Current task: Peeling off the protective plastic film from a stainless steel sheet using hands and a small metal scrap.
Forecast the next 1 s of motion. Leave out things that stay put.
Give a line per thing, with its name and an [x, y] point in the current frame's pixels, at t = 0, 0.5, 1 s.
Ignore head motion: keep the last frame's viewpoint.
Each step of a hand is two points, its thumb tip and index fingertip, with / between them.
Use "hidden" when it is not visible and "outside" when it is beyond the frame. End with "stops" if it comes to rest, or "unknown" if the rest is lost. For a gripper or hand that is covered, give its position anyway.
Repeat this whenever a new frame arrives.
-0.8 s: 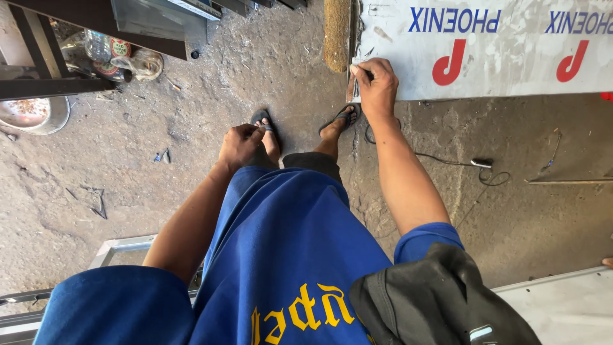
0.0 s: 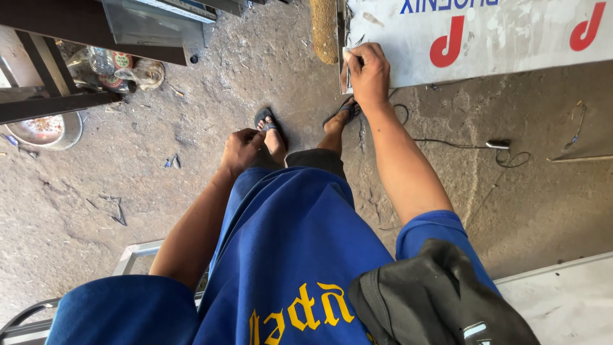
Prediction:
right hand: [354, 54]/[353, 53] [350, 59]/[343, 46] [355, 54]/[347, 49]

